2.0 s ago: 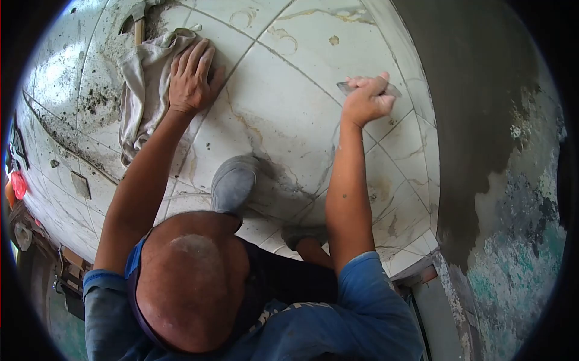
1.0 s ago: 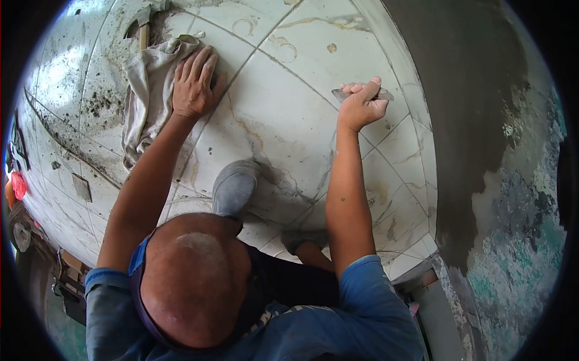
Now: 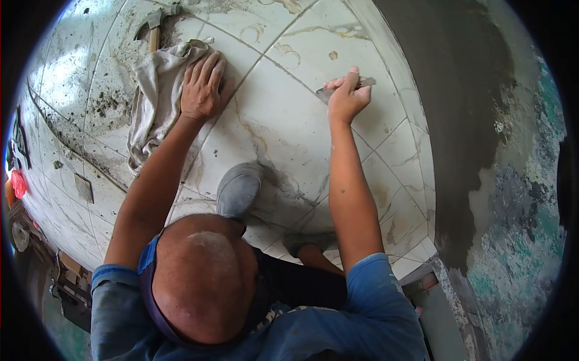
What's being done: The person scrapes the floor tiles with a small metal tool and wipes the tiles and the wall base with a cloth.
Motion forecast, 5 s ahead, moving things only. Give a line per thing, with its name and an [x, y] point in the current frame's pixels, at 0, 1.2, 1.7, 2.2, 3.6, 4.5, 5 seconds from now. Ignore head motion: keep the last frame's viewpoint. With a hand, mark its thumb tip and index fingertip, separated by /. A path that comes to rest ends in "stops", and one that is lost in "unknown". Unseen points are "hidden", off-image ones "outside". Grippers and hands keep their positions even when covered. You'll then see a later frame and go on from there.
small flat metal scraper: [346, 88] [310, 120] [316, 120] [322, 127] [365, 128] [399, 113] [394, 95]
right hand: [356, 69]/[350, 80] [309, 119]/[311, 103] [316, 121]/[316, 104] [321, 128]/[322, 111] [363, 123]/[360, 116] [399, 112]/[399, 107] [396, 90]/[399, 83]

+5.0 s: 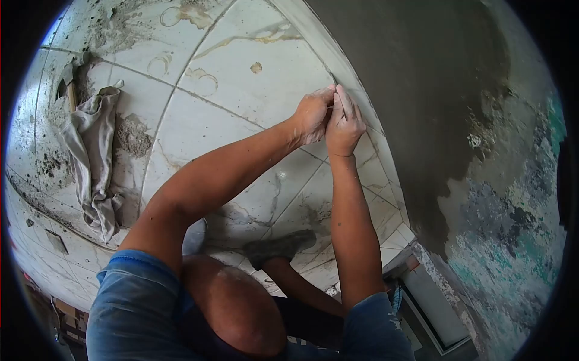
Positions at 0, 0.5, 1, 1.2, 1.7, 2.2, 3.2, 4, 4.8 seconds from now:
small flat metal scraper: [336, 101] [336, 93] [339, 102] [345, 104] [339, 97] [344, 95] [338, 97] [329, 99] [327, 90]
left hand: [334, 87]/[346, 95] [330, 78]/[342, 86] [332, 82]/[342, 90] [337, 85]/[341, 88] [334, 79]/[337, 89] [340, 76]/[333, 92] [335, 75]/[332, 94] [334, 79]/[330, 94] [328, 74]/[332, 84]
right hand: [338, 96]/[340, 87] [336, 89]/[339, 81] [333, 107]/[340, 87] [358, 110]/[353, 100] [342, 84]/[335, 88] [342, 81]/[340, 77] [337, 77]/[336, 81] [333, 83]/[331, 84] [327, 77]/[328, 78]

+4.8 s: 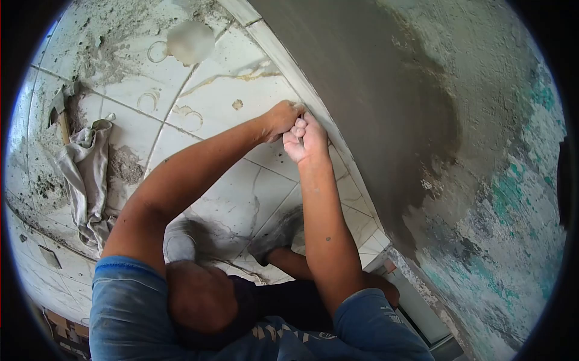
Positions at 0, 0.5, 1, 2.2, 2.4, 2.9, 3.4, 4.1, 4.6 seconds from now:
right hand: [302, 112]/[303, 115] [302, 112]/[303, 113] [300, 111]/[297, 117] [300, 110]/[297, 113] [301, 107]/[299, 108] [301, 111]/[297, 118] [301, 107]/[302, 107] [301, 106]/[296, 113] [304, 103]/[309, 105]

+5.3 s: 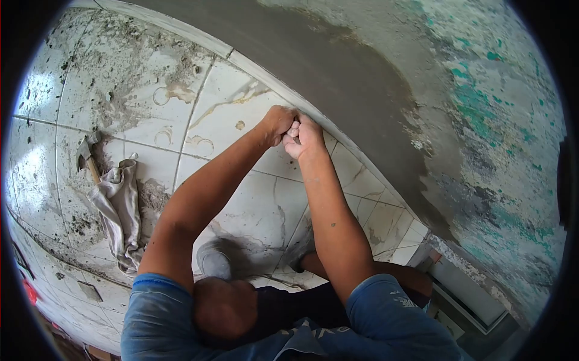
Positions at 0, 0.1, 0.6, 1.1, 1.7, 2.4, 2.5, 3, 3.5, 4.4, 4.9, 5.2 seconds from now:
small flat metal scraper: [296, 127] [295, 124] [294, 139] [289, 137] [300, 136] [330, 164] [324, 165] [317, 154] [321, 147] [325, 149] [286, 135] [313, 139]
left hand: [296, 112]/[299, 119] [297, 111]/[300, 117] [254, 144]/[247, 153] [218, 165]/[203, 155] [192, 214]/[198, 202] [225, 185]/[235, 179] [214, 183]/[223, 176] [189, 199]/[196, 191] [194, 207]/[196, 193] stops
right hand: [296, 112]/[298, 117] [296, 112]/[298, 112] [298, 124]/[290, 133] [297, 132]/[296, 130] [307, 131]/[306, 134] [321, 170]/[327, 161] [313, 172]/[318, 160] [318, 154]/[320, 155] [319, 150]/[321, 145] [319, 152]/[329, 143] [284, 137]/[294, 127] [312, 139]/[323, 135]

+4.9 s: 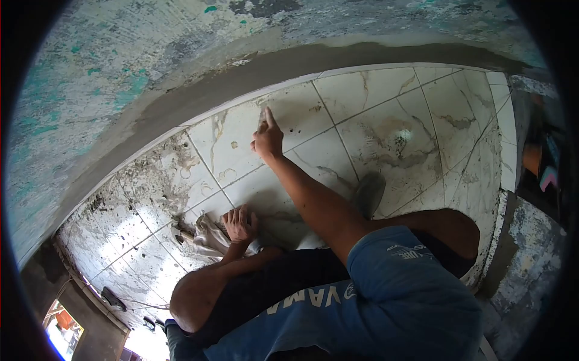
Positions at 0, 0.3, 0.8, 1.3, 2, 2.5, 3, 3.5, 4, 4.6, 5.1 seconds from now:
small flat metal scraper: [264, 121] [284, 103] [304, 107] [300, 99] [300, 90] [308, 97] [314, 98] [314, 94] [324, 103] [357, 111] [372, 130]
left hand: [252, 214]/[246, 205] [252, 214]/[245, 205] [251, 215]/[244, 205] [249, 215]/[241, 205] [235, 248]/[225, 240] [232, 300]/[224, 294] [216, 283]/[209, 274] [217, 277]/[212, 268] [307, 137]/[304, 138] [237, 219]/[232, 214] [226, 271]/[228, 275]
right hand: [262, 125]/[266, 110] [280, 105]/[291, 92] [298, 106]/[298, 105] [306, 99]/[292, 94] [300, 91]/[290, 86] [308, 93]/[297, 88] [309, 94]/[299, 88] [313, 91]/[304, 85] [332, 107]/[317, 93] [357, 117]/[355, 107] [372, 128]/[375, 115]

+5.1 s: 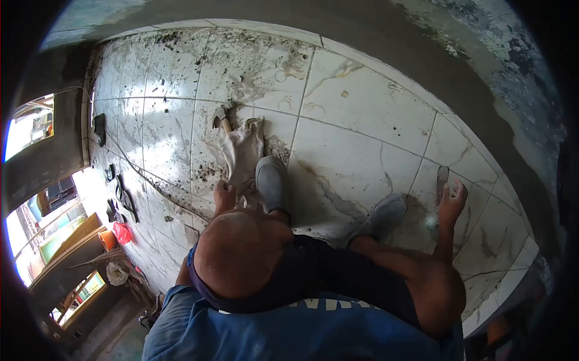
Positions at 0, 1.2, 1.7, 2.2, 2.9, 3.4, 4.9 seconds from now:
dirty off-white cloth: [242, 158] [328, 138] [434, 158] [433, 151] [434, 146] [429, 139] [375, 100]
left hand: [229, 185]/[227, 189] [339, 218]/[331, 217] [486, 154]/[504, 147] unknown
right hand: [447, 186]/[456, 179] [393, 221]/[449, 165] [485, 189]/[485, 185] [482, 158]/[489, 165] [493, 168]/[493, 168] [483, 153]/[484, 153] [437, 114]/[446, 117]

